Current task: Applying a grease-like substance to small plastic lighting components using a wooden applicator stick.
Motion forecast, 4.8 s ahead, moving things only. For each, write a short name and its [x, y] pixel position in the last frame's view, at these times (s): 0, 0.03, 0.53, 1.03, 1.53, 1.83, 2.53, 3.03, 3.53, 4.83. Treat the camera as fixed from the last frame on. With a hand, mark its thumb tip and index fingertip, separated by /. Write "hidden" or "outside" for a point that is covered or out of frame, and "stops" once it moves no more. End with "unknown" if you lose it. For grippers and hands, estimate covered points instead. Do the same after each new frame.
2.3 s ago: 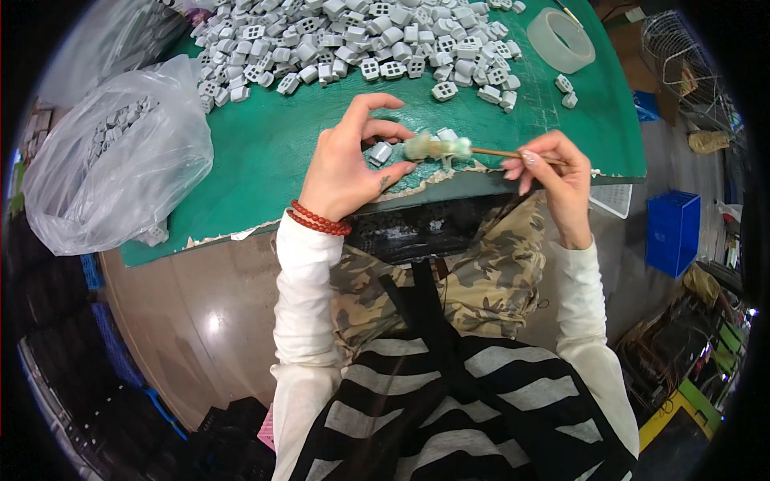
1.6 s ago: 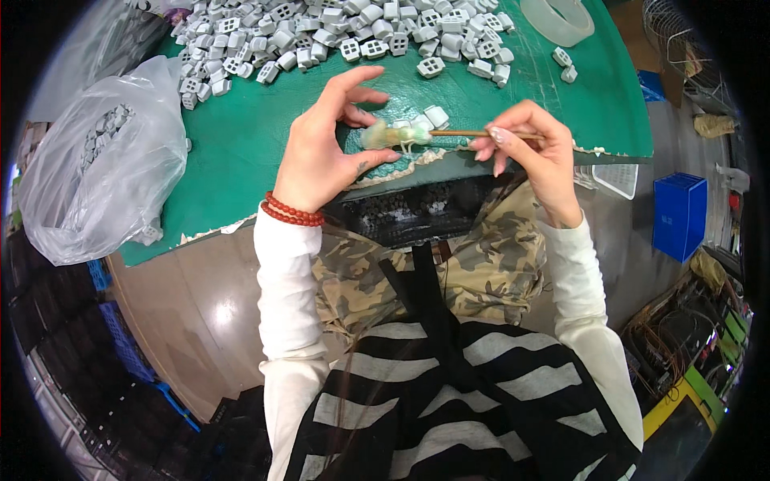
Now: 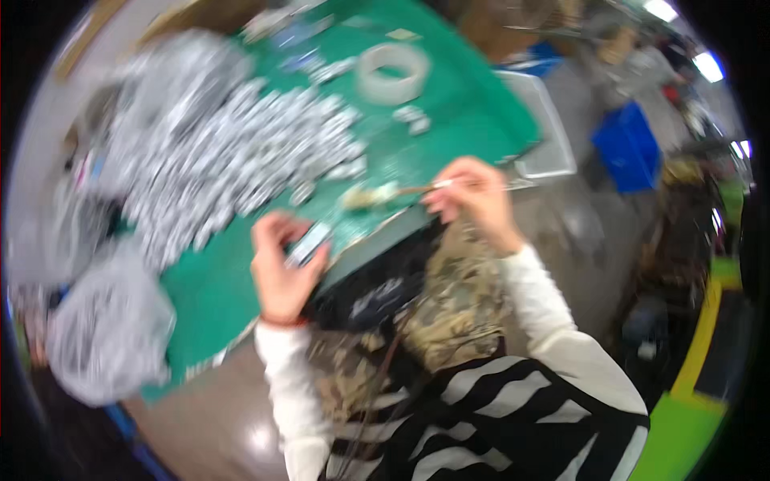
wooden applicator stick with swab tip: [403, 191] [411, 191] [371, 218] [393, 186] [454, 209] [465, 214] [464, 217] [465, 215] [467, 215] [475, 209]
small grey plastic component: [319, 232] [326, 230] [317, 242] [319, 241] [348, 287] hidden hidden hidden hidden hidden
small grey plastic component: [302, 192] [302, 192] [302, 192] [302, 192] [302, 192] [302, 192] [297, 236] [304, 263] stops
small grey plastic component: hidden hidden hidden hidden hidden hidden [285, 230] [285, 230] [269, 259] [287, 265]
left hand: [320, 252]/[287, 228] [332, 244]/[294, 212] [324, 250]/[285, 227] [326, 252]/[284, 219] [353, 289]/[342, 280] [358, 308]/[353, 300] [305, 237]/[295, 227] [287, 242]/[269, 250] [276, 256]/[263, 255] [274, 211]/[278, 189]
right hand: [430, 188]/[427, 187] [451, 181]/[447, 182] [410, 203]/[407, 203] [441, 181]/[436, 181] [500, 210]/[494, 209] [508, 216]/[504, 215] [506, 218]/[501, 218] [505, 218]/[500, 218] [508, 220]/[502, 220] [516, 216]/[511, 217]

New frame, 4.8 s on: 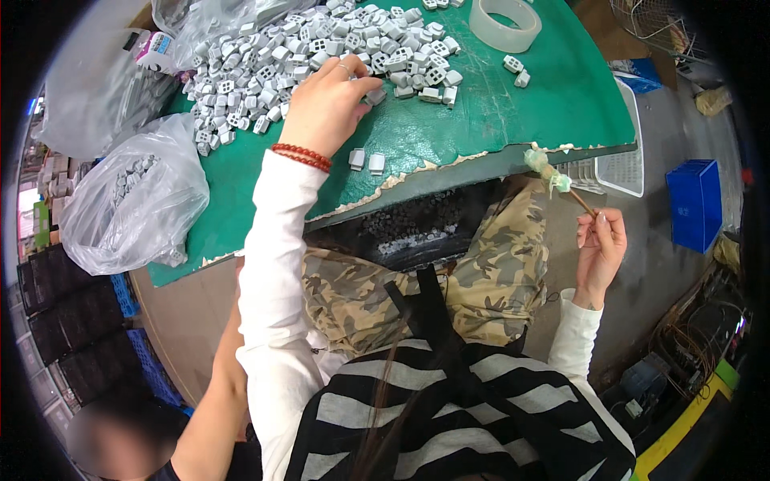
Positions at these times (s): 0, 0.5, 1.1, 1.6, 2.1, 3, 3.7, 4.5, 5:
wooden applicator stick with swab tip: [565, 188] [569, 182] [636, 184] [609, 218] [528, 185] [452, 144] [445, 157] [436, 155] [442, 159]
small grey plastic component: [377, 95] [341, 161] [345, 152] [348, 146] [348, 146] [368, 163] [380, 162] stops
small grey plastic component: hidden hidden hidden [326, 146] [327, 153] [350, 168] [366, 164] stops
left hand: [364, 105]/[375, 84] [344, 176]/[342, 152] [343, 95]/[339, 85] [315, 141]/[320, 133] [331, 164]/[329, 134] [368, 191]/[360, 133] [406, 177]/[385, 132] [404, 174]/[379, 131] [401, 179]/[379, 128]
right hand: [601, 215]/[596, 212] [603, 210]/[597, 207] [659, 229]/[653, 219] [635, 253]/[630, 249] [568, 216]/[563, 209] [505, 147]/[503, 148] [489, 161]/[488, 154] [485, 160]/[482, 150] [489, 165]/[486, 158]

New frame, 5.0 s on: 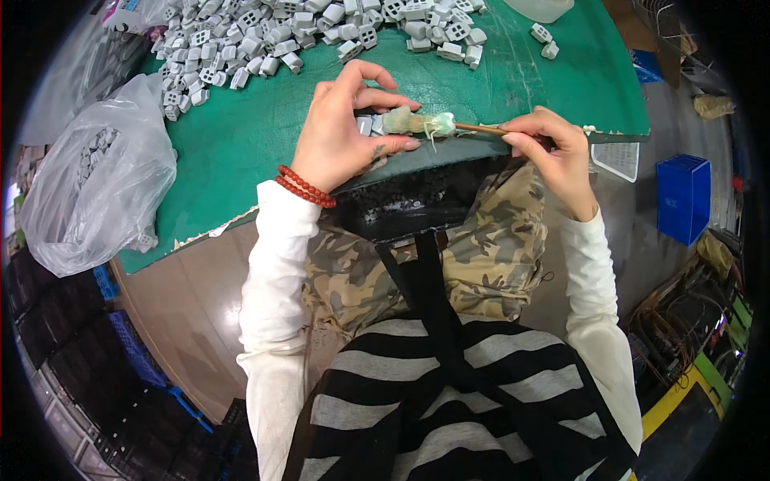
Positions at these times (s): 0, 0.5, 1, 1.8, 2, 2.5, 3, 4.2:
wooden applicator stick with swab tip: [457, 125] [449, 127] [432, 127] [378, 68] [340, 54] [336, 104] [340, 124] [492, 114]
left hand: [408, 145]/[387, 83] [372, 142]/[342, 84] [373, 142]/[342, 90] [376, 165]/[334, 95] [401, 147]/[363, 90] [393, 168]/[377, 148] [406, 195]/[394, 153] [364, 249]/[353, 262]
right hand: [510, 137]/[507, 129] [505, 141]/[503, 130] [488, 140]/[485, 126] [425, 113]/[415, 102] [377, 85]/[384, 87] [388, 135]/[395, 131] [393, 152]/[397, 146] [495, 172]/[490, 162]

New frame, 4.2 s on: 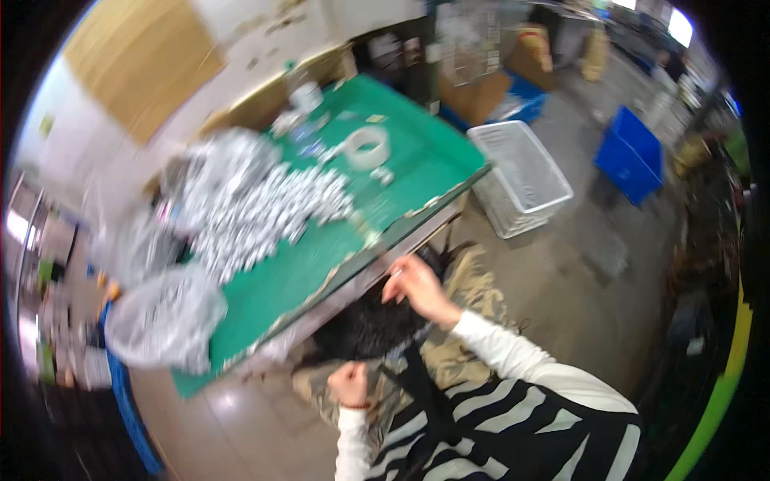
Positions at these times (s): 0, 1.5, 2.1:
wooden applicator stick with swab tip: [375, 244] [360, 175] [360, 177]
left hand: [359, 367]/[354, 379] [392, 376]/[392, 361] [372, 361]/[370, 349]
right hand: [397, 274]/[392, 270] [361, 194]/[367, 187] [361, 195]/[369, 187]

